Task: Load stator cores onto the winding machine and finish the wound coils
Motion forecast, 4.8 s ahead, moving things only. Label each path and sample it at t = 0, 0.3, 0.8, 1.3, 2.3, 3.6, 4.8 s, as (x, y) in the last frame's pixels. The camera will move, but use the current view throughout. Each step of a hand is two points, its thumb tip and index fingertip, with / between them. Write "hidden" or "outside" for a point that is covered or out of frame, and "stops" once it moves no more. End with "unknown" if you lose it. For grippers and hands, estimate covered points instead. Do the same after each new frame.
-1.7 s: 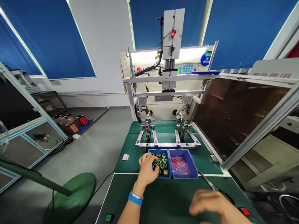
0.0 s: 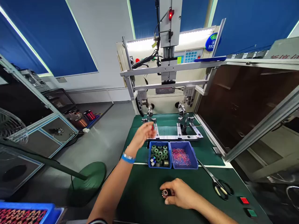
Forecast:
red-wound stator: (152, 128) (150, 175) (156, 184) stops
green stator core: hidden hidden (166, 155) (175, 160) (186, 118) stops
green stator core: hidden hidden (153, 157) (157, 149) (154, 149) (148, 120) (150, 121)
left hand: (151, 124)/(152, 124) (154, 181)/(155, 173) (155, 164)/(155, 157) (158, 149)/(158, 145) (156, 152)/(154, 146) (151, 122)/(148, 120) (153, 163)/(153, 157)
right hand: (168, 206)/(161, 192) (169, 165)/(164, 160) (168, 159)/(168, 155) (172, 162)/(177, 161) (184, 120)/(185, 119) (184, 121)/(185, 120) (157, 164)/(157, 160)

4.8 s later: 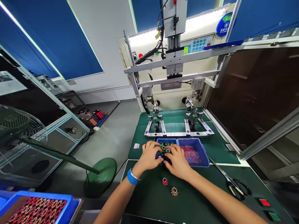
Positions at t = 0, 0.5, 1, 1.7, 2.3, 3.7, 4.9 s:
blue and white cap: hidden hidden (158, 151) (154, 109) (155, 113) hidden hidden
blue and white cap: hidden hidden hidden (170, 145) (195, 112) hidden hidden
left hand: (160, 160)/(161, 154) (158, 161)/(161, 155) (158, 148)/(159, 146) (154, 110)/(154, 110) (155, 115)/(155, 115) (155, 119)/(155, 117) (128, 179)/(121, 172)
right hand: (166, 161)/(165, 157) (165, 161)/(163, 161) (163, 155)/(162, 153) (173, 147)/(168, 143) (196, 113)/(194, 110) (194, 115)/(195, 115) (226, 197)/(227, 188)

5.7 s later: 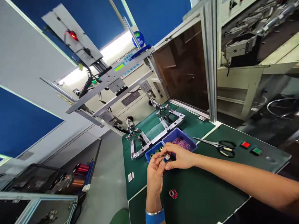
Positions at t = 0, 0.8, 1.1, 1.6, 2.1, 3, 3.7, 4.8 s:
copper-wound stator: (165, 159) (163, 162) (153, 160) (157, 161) (167, 163) (170, 168) (172, 168) (168, 166)
left hand: (163, 160)/(161, 153) (161, 159)/(161, 157) (149, 158)/(149, 156) (156, 161)/(153, 157) (164, 162)/(162, 158) (166, 164)/(171, 159) (170, 163)/(175, 165) (166, 160)/(169, 161)
right hand: (163, 168)/(160, 157) (168, 149)/(166, 150) (168, 154)/(167, 153) (168, 164)/(162, 158) (167, 151)/(165, 153) (166, 161)/(168, 164) (166, 157)/(168, 161) (224, 151)/(221, 147)

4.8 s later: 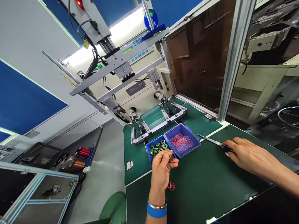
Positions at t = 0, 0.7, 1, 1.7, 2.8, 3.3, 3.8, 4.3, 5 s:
copper-wound stator: (170, 159) (175, 155) (178, 152) (181, 148) (156, 195) (156, 210) hidden hidden hidden
red-wound stator: (171, 186) (171, 186) (171, 186) (171, 186) (171, 186) (162, 164) (166, 160) (159, 159) (161, 157)
blue and white cap: hidden hidden hidden hidden (169, 186) (165, 162) (167, 158) (174, 134) hidden
black-handled scissors: (222, 146) (200, 150) (195, 145) (195, 144) (226, 143) stops
left hand: (169, 153)/(171, 154) (174, 147)/(176, 152) (181, 144)/(179, 150) (184, 141)/(181, 146) (155, 191)/(156, 189) (158, 168)/(156, 158) (164, 160)/(164, 156) (158, 155)/(158, 152) (160, 157)/(158, 154)
right hand: (229, 151)/(226, 147) (206, 154)/(195, 152) (201, 147)/(191, 147) (201, 145)/(193, 146) (179, 195)/(174, 178) (162, 174)/(158, 164) (168, 153)/(165, 154) (174, 139)/(172, 138) (164, 156)/(160, 151)

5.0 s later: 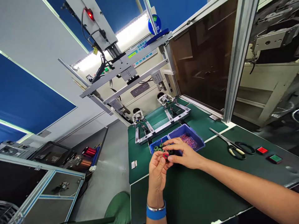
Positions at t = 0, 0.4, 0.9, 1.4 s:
red-wound stator: (165, 157) (170, 158) stops
left hand: (164, 156)/(162, 154) (168, 157)/(166, 155) stops
right hand: (168, 156)/(164, 150) (174, 144)/(171, 146) (170, 156)/(168, 157) (173, 155)/(168, 152)

